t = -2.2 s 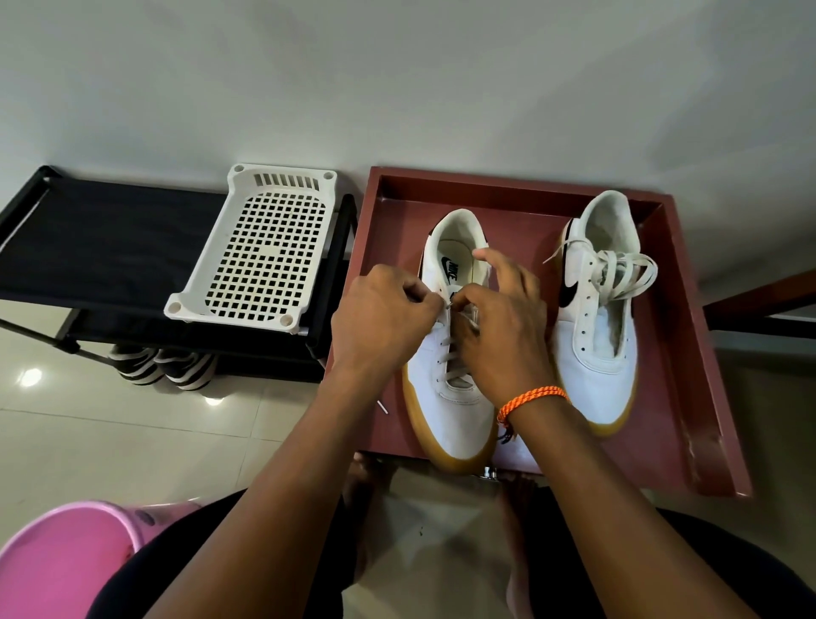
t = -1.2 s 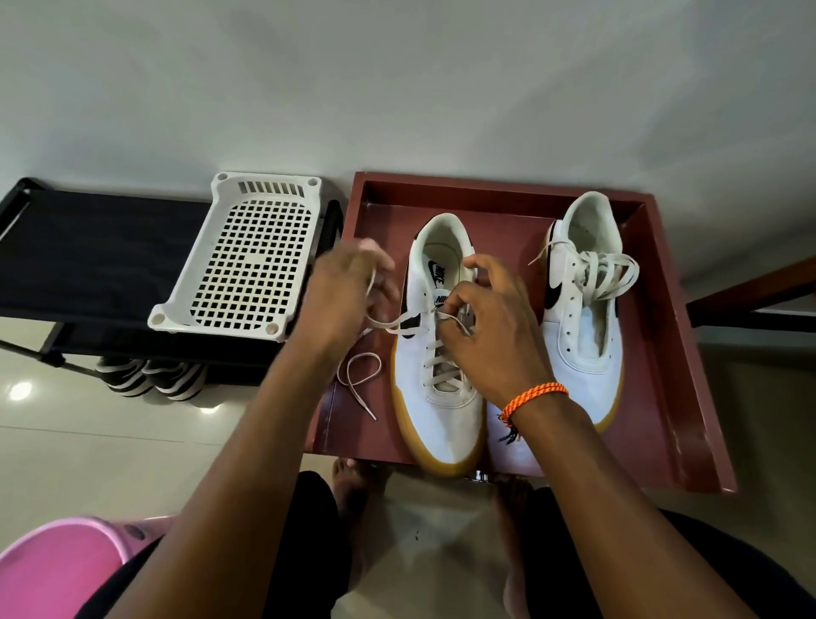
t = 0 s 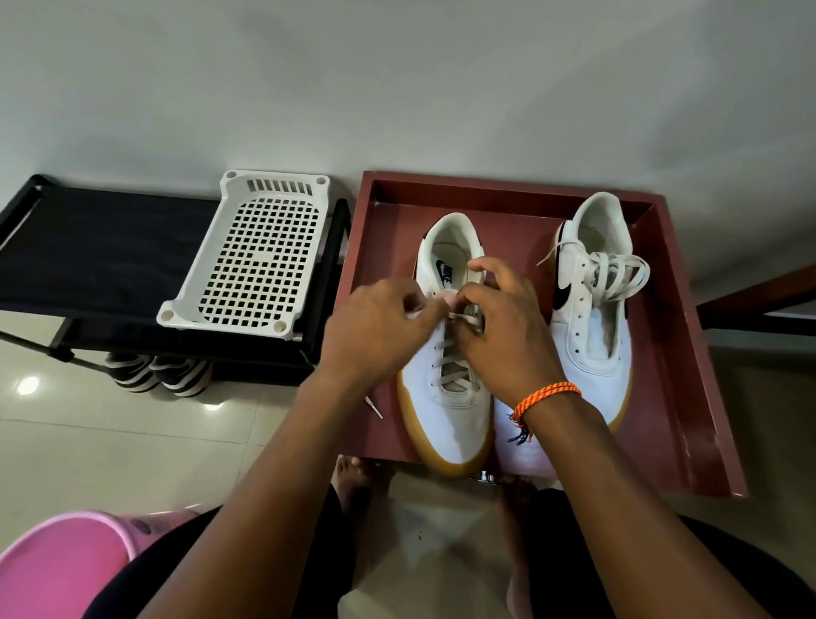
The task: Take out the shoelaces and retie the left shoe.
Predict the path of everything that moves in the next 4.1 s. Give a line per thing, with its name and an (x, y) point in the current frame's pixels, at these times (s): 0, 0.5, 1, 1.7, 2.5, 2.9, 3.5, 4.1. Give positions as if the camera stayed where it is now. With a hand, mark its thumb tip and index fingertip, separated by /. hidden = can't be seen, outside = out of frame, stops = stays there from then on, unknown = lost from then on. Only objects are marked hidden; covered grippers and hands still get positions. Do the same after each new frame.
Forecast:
white flat shoelace: (446, 332) (439, 332) (421, 336) (456, 307) (452, 323) (455, 324) stops
left hand: (449, 293)/(420, 324) (413, 263)/(414, 301) (395, 251)/(396, 260) (364, 216)/(405, 215) (445, 274)/(467, 281) (456, 272)/(455, 266) (438, 265)/(459, 235) (430, 276)/(454, 239)
right hand: (456, 322)/(454, 313) (458, 331)/(449, 303) (422, 355)/(417, 336) (557, 229)/(548, 232) (456, 289)/(457, 288) (470, 271)/(471, 273) (478, 268)/(458, 246) (465, 280)/(447, 297)

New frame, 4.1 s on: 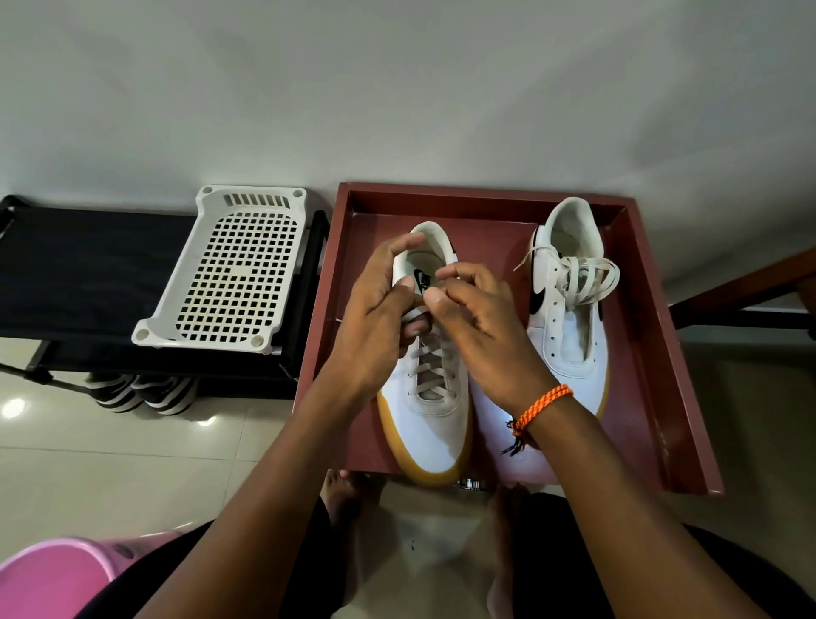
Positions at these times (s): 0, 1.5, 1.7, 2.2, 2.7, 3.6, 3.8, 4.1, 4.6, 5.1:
white flat shoelace: (430, 337) (434, 347) (435, 347) (433, 351) (432, 349) (433, 330) (435, 330) (443, 320) (431, 332) (431, 334)
left hand: (402, 286)/(425, 249) (433, 308)/(430, 307) (435, 308)/(432, 305) (437, 318)/(439, 316) (453, 325)/(449, 321) (445, 329)/(423, 304) (449, 327)/(423, 306) (449, 332)/(423, 306) stops
right hand: (435, 289)/(421, 306) (444, 340)/(456, 317) (443, 338)/(461, 317) (445, 340)/(461, 321) (447, 329)/(458, 323) (474, 290)/(469, 309) (457, 301)/(455, 323) (510, 254)/(526, 277) (451, 308)/(455, 322) (453, 316)/(453, 324)

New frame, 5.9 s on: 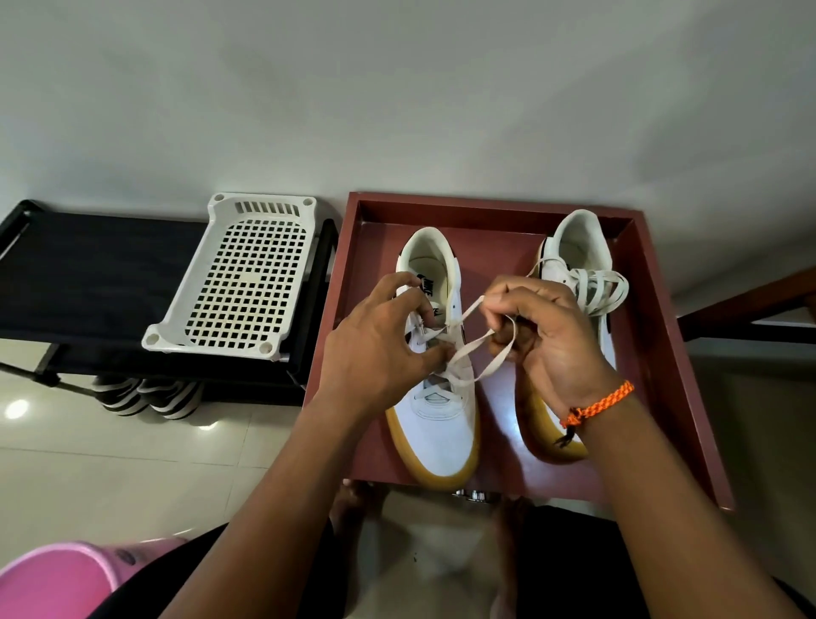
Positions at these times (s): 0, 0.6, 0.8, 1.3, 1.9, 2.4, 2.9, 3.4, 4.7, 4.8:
white flat shoelace: (451, 346) (444, 342) (445, 344) (436, 356) (432, 359) (430, 357) (428, 348) (432, 353) (403, 347) (405, 348)
left hand: (457, 349)/(431, 324) (440, 319)/(426, 299) (438, 321)/(423, 312) (395, 300)/(404, 315) (395, 312)/(412, 330) (413, 314)/(415, 327) (373, 259)/(384, 261) (415, 308)/(413, 331) (368, 279)/(378, 284) (382, 277)/(403, 277)
right hand: (485, 304)/(494, 329) (533, 285)/(510, 281) (499, 285)/(487, 277) (442, 317)/(441, 312) (432, 323)/(425, 317) (432, 325)/(428, 322) (440, 334)/(438, 326) (440, 334)/(437, 325) (411, 359)/(399, 347) (412, 335)/(402, 334)

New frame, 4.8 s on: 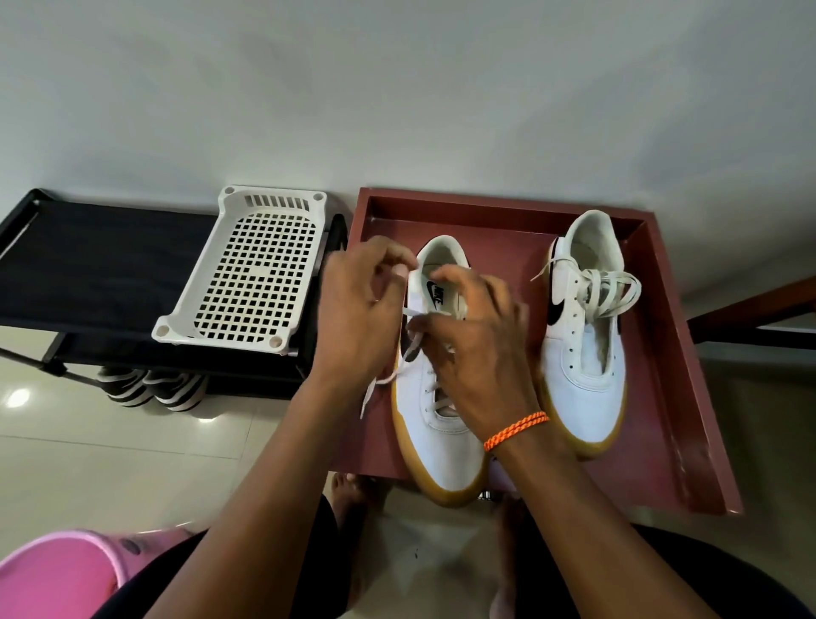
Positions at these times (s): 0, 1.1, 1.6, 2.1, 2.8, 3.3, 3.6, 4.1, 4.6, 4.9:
white flat shoelace: (417, 345) (448, 348) (450, 360) (451, 360) (453, 351) (459, 350) (452, 352) (460, 345) (450, 355) (461, 364)
left hand: (396, 273)/(417, 273) (445, 288)/(453, 298) (444, 303)/(441, 313) (452, 311)/(455, 312) (473, 328)/(457, 322) (474, 330)/(450, 314) (473, 332)/(445, 308) (468, 340)/(444, 310) (432, 284)/(435, 323) (446, 227)/(465, 251)
right hand: (424, 331)/(414, 330) (464, 296)/(461, 290) (485, 316)/(471, 305) (473, 326)/(465, 313) (481, 312)/(473, 317) (520, 279)/(514, 297) (471, 311)/(473, 339) (527, 291)/(530, 311) (472, 301)/(477, 335) (507, 225)/(491, 261)

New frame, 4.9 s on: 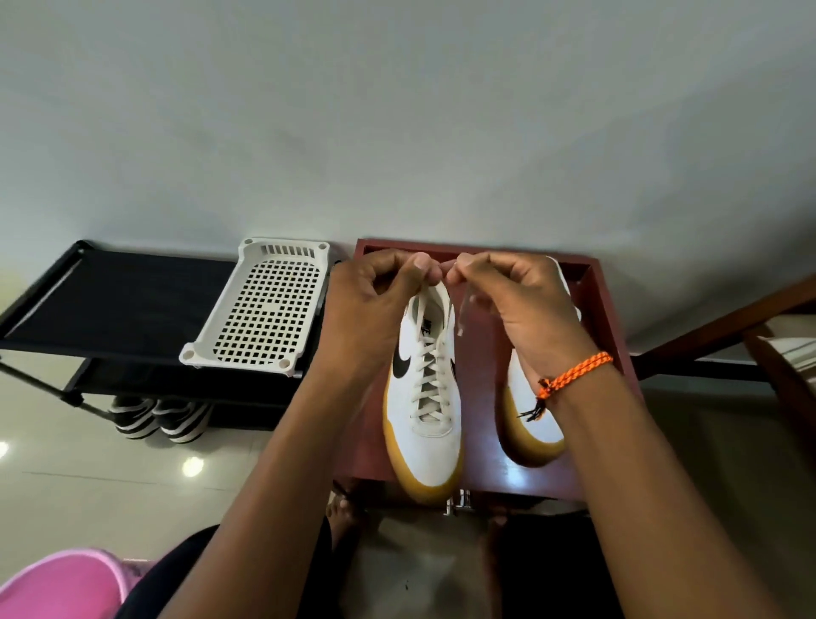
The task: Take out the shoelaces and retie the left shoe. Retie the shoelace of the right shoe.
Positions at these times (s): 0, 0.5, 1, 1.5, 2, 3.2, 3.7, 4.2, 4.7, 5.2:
white Nike sneaker with gum sole: (425, 384) (425, 384) (425, 384) (425, 384) (425, 384) (392, 352) (383, 340) stops
white Nike sneaker with gum sole: (539, 361) (539, 361) (539, 361) (539, 361) (539, 361) (539, 361) (539, 361) (535, 359) (493, 368) (493, 368)
white flat shoelace: (430, 357) (436, 346) (444, 331) (441, 313) (433, 343) (395, 309) (384, 327) stops
white flat shoelace: (555, 316) (555, 316) (555, 316) (555, 316) (555, 316) (555, 316) (555, 316) (538, 322) (508, 322) (580, 294)
left hand: (418, 262)/(433, 279) (441, 146)/(463, 141) (477, 116)/(466, 104) (451, 243)/(479, 259) (424, 286)/(429, 275) (391, 320)/(387, 307) (490, 317)/(509, 314) (514, 342)/(534, 296) (446, 326)/(474, 283) (485, 315)/(510, 302)
right hand: (461, 260)/(450, 285) (518, 179)/(478, 156) (467, 105)/(526, 98) (480, 114)/(521, 99) (459, 231)/(478, 227) (393, 356)/(401, 329) (546, 327)/(549, 316) (522, 337)/(535, 311) (520, 315)/(514, 319) (591, 288)/(587, 281)

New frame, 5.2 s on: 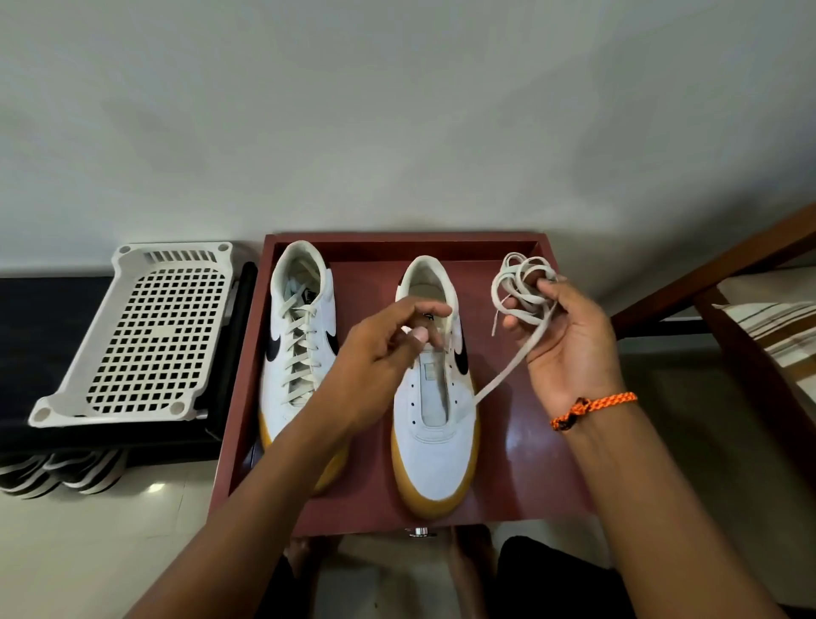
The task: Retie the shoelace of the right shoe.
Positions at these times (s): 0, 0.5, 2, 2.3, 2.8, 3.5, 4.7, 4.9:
white flat shoelace: (524, 291) (534, 287) (514, 385) (515, 385) (512, 382) (507, 384) (505, 388) (442, 403)
left hand: (416, 327)/(444, 308) (467, 369)/(490, 358) (410, 402)/(424, 429) (414, 402)/(424, 426) (405, 427)/(394, 444) (405, 429)/(392, 443) (409, 385)/(410, 396) (368, 337)/(383, 351)
right hand: (537, 283)/(531, 276) (543, 279)/(533, 270) (434, 402)/(425, 412) (431, 402)/(428, 411) (442, 408)/(436, 420) (433, 418)/(424, 430) (423, 432)/(436, 408) (419, 429)/(439, 407)

